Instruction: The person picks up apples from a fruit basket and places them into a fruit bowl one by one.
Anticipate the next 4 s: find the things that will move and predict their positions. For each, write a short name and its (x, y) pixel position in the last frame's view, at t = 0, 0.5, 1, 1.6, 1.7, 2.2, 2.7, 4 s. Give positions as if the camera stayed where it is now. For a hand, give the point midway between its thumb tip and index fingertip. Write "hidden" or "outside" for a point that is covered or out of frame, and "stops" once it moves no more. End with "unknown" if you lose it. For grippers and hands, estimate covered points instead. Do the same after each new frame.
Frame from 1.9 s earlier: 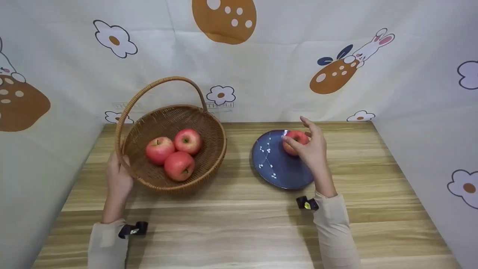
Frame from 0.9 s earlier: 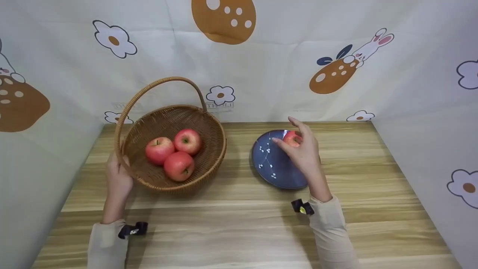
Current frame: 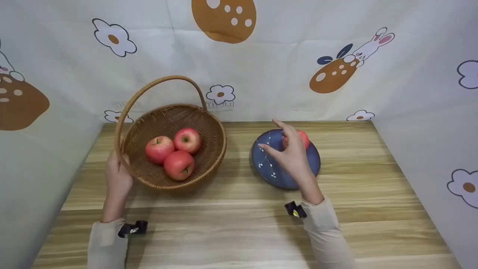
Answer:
right hand: (264, 136) (251, 139) (239, 141) (227, 142) (225, 142) (214, 143) (206, 141) (192, 136)

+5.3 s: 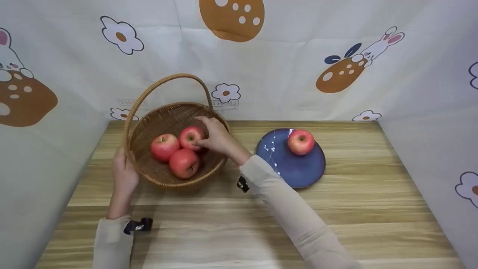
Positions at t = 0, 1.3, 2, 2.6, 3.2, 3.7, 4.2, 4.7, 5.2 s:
red apple: (192, 139) (192, 139) (192, 139) (192, 140) (192, 136) (192, 133) (194, 130) (195, 127) (197, 125)
right hand: (191, 132) (185, 137) (185, 142) (185, 143) (185, 139) (185, 134) (186, 131) (188, 128) (190, 126)

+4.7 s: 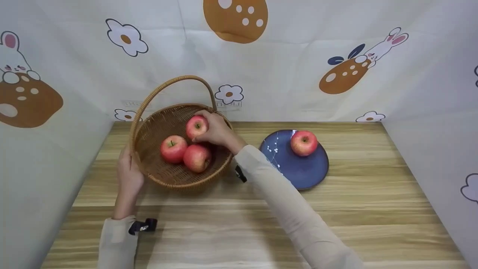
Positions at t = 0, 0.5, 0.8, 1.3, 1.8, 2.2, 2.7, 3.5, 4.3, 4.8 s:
red apple: (199, 128) (200, 126) (201, 126) (201, 127) (201, 130) (200, 132) (201, 136) (202, 141) (207, 144) (209, 146)
right hand: (191, 129) (193, 127) (194, 127) (193, 128) (193, 131) (193, 133) (194, 136) (195, 141) (199, 144) (200, 146)

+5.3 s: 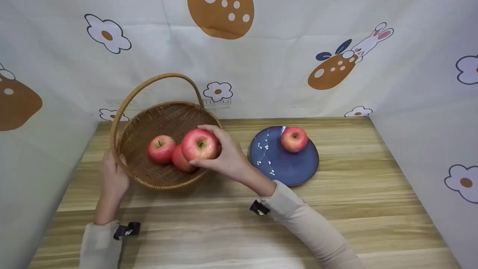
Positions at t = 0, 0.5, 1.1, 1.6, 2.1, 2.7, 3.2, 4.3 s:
red apple: (200, 146) (203, 149) (206, 154) (212, 161) (214, 164) (219, 161) (223, 157) (237, 145)
right hand: (191, 146) (193, 149) (198, 154) (204, 161) (206, 164) (211, 161) (216, 157) (230, 145)

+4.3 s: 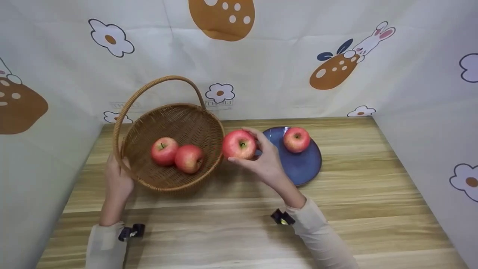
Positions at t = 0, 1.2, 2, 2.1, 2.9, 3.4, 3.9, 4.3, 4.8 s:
red apple: (239, 146) (257, 138) (262, 138) (263, 138) (264, 141) (266, 140) (267, 137) stops
right hand: (233, 146) (251, 137) (257, 137) (257, 137) (258, 140) (260, 140) (262, 136) stops

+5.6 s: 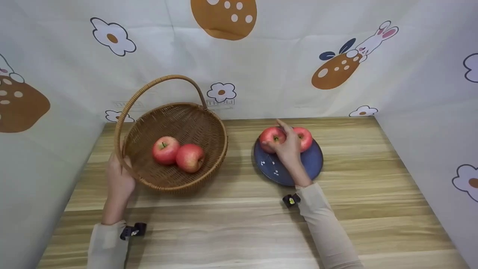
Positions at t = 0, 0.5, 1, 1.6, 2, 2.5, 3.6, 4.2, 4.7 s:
right hand: (268, 134) (269, 130) (269, 128) (264, 127) (261, 128) (256, 130) (238, 135) (225, 136) (216, 136)

